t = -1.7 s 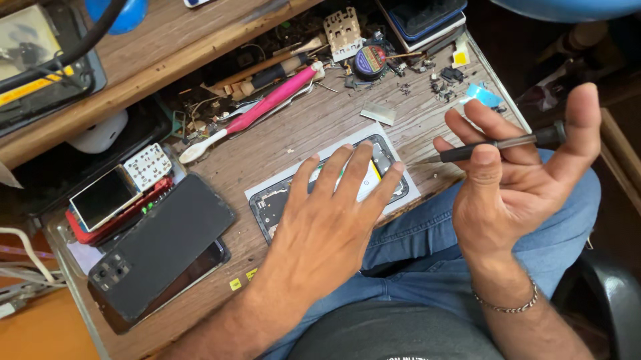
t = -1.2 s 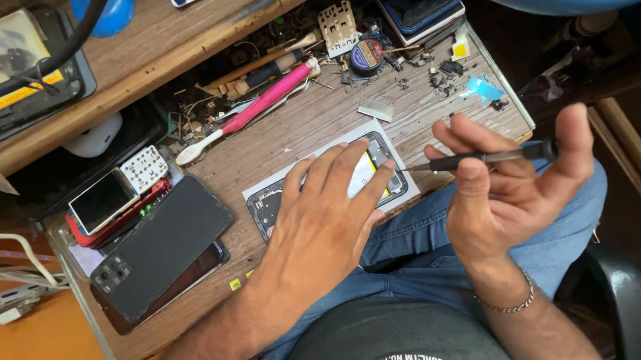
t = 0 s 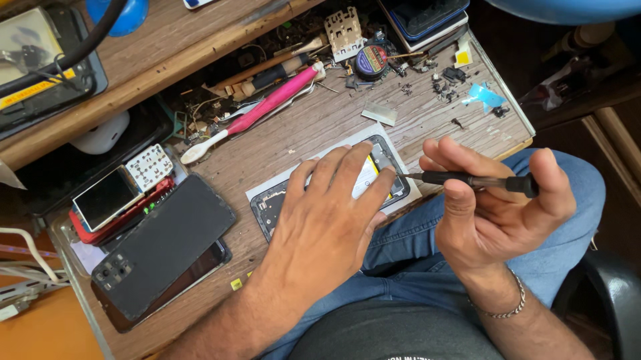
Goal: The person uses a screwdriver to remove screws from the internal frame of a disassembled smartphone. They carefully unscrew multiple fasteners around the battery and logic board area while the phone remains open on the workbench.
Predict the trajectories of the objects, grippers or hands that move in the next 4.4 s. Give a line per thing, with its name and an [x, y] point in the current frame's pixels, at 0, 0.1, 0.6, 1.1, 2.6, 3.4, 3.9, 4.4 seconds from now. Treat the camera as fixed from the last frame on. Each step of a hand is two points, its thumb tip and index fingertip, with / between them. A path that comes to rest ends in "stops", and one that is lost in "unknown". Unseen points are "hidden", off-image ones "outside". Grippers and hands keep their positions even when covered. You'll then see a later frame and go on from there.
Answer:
black precision screwdriver: [473, 181] [474, 182] [470, 180] [464, 177] [439, 159] [423, 147] [436, 152] [432, 151]
left hand: [383, 218]/[390, 172] [383, 219]/[389, 171] [383, 219]/[390, 171] [380, 222]/[387, 169] [365, 225]/[375, 171] [374, 231]/[355, 162] [372, 228]/[351, 161] [370, 227]/[350, 159]
right hand: [452, 184]/[533, 166] [453, 184]/[535, 167] [451, 183]/[531, 164] [446, 181]/[521, 159] [415, 161]/[474, 115] [404, 160]/[453, 96] [410, 140]/[480, 97] [412, 149]/[468, 105]

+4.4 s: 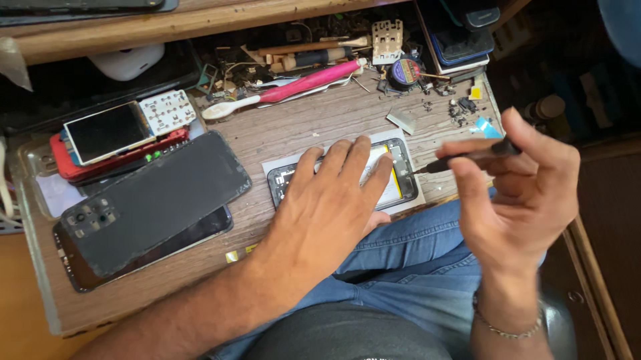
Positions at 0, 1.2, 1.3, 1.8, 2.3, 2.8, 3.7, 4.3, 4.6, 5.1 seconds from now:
black precision screwdriver: [467, 158] [469, 116] [461, 117] [461, 120] [454, 198] [450, 201] [463, 195] [494, 193] stops
left hand: [387, 222]/[384, 155] [387, 222]/[382, 157] [389, 221]/[384, 155] [388, 220]/[383, 155] [387, 218]/[378, 153] [383, 218]/[376, 153] [385, 218]/[378, 154] [391, 214]/[410, 187] stops
right hand: [447, 154]/[509, 123] [453, 109]/[458, 107] [437, 107]/[445, 107] [435, 109]/[444, 111] [423, 185]/[427, 181] [415, 188]/[420, 184] [437, 194]/[442, 163] [506, 180]/[539, 170] [501, 185]/[531, 168] [499, 185]/[533, 164]

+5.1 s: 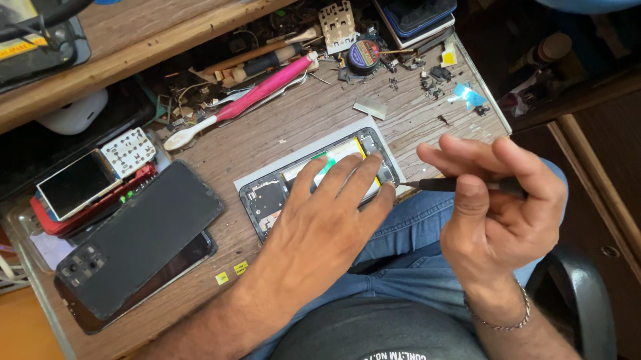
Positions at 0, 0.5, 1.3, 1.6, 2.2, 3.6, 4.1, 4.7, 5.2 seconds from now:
black precision screwdriver: [463, 185] [446, 168] [457, 178] [446, 180] [445, 182] [418, 89] [426, 88] [422, 95] [387, 120]
left hand: [366, 218]/[383, 186] [365, 223]/[390, 191] [362, 229]/[389, 193] [360, 229]/[389, 200] [352, 229]/[379, 201] [350, 219]/[374, 187] [352, 218]/[370, 188] [348, 215]/[370, 185] [348, 217]/[366, 182]
right hand: [465, 175]/[499, 147] [412, 196]/[454, 136] [429, 183]/[472, 147] [436, 184]/[474, 141] [423, 189]/[481, 143] [394, 87]/[414, 89] [404, 87]/[409, 83] [407, 92]/[412, 87] [363, 127]/[367, 117]

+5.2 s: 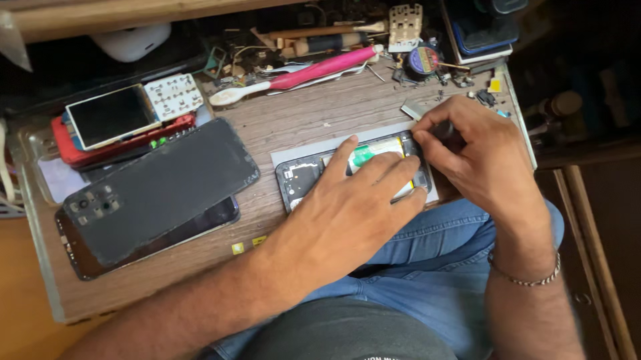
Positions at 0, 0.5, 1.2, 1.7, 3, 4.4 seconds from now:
black precision screwdriver: [444, 131] [458, 131] [452, 156] [453, 162] [446, 150] [557, 115]
left hand: [392, 216]/[418, 185] [392, 215]/[417, 186] [394, 233]/[409, 146] [390, 224]/[405, 144] [382, 223]/[394, 151] [382, 224]/[396, 151]
right hand: [419, 133]/[424, 124] [443, 133]/[438, 114] [424, 151]/[434, 137] [434, 150]/[432, 131] [432, 146]/[426, 130] [516, 110]/[536, 94]

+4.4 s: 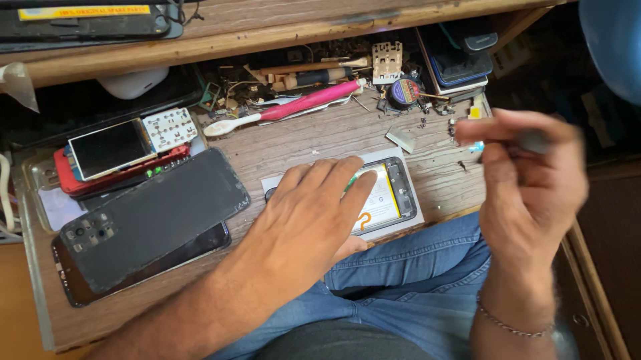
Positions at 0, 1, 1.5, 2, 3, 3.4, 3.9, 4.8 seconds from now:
black precision screwdriver: [521, 142] [462, 143] [440, 135] [437, 136] [444, 130] [514, 124] [437, 137] [434, 132]
right hand: [484, 138]/[500, 122] [436, 137]/[496, 114] [416, 139]/[471, 88] [417, 134]/[462, 87] [422, 135]/[480, 84] [468, 130]/[488, 95] [426, 135]/[422, 124] [424, 136]/[428, 123]

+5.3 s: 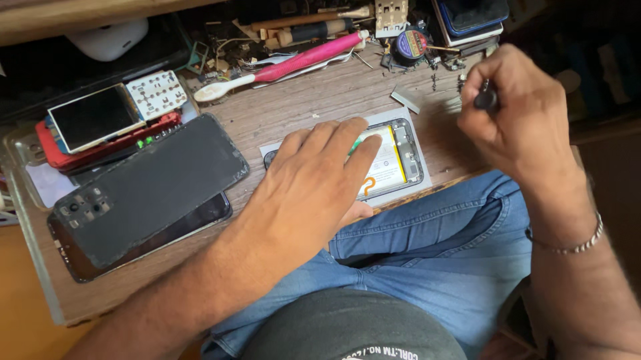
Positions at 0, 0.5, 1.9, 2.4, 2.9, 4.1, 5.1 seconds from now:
black precision screwdriver: [485, 98] [437, 190] [448, 204] hidden hidden [470, 142] hidden
right hand: [472, 96]/[480, 94] [415, 182]/[426, 169] [438, 200]/[415, 182] [434, 210]/[427, 190] [459, 224]/[450, 195] [469, 149]/[529, 102] [375, 209]/[397, 147]

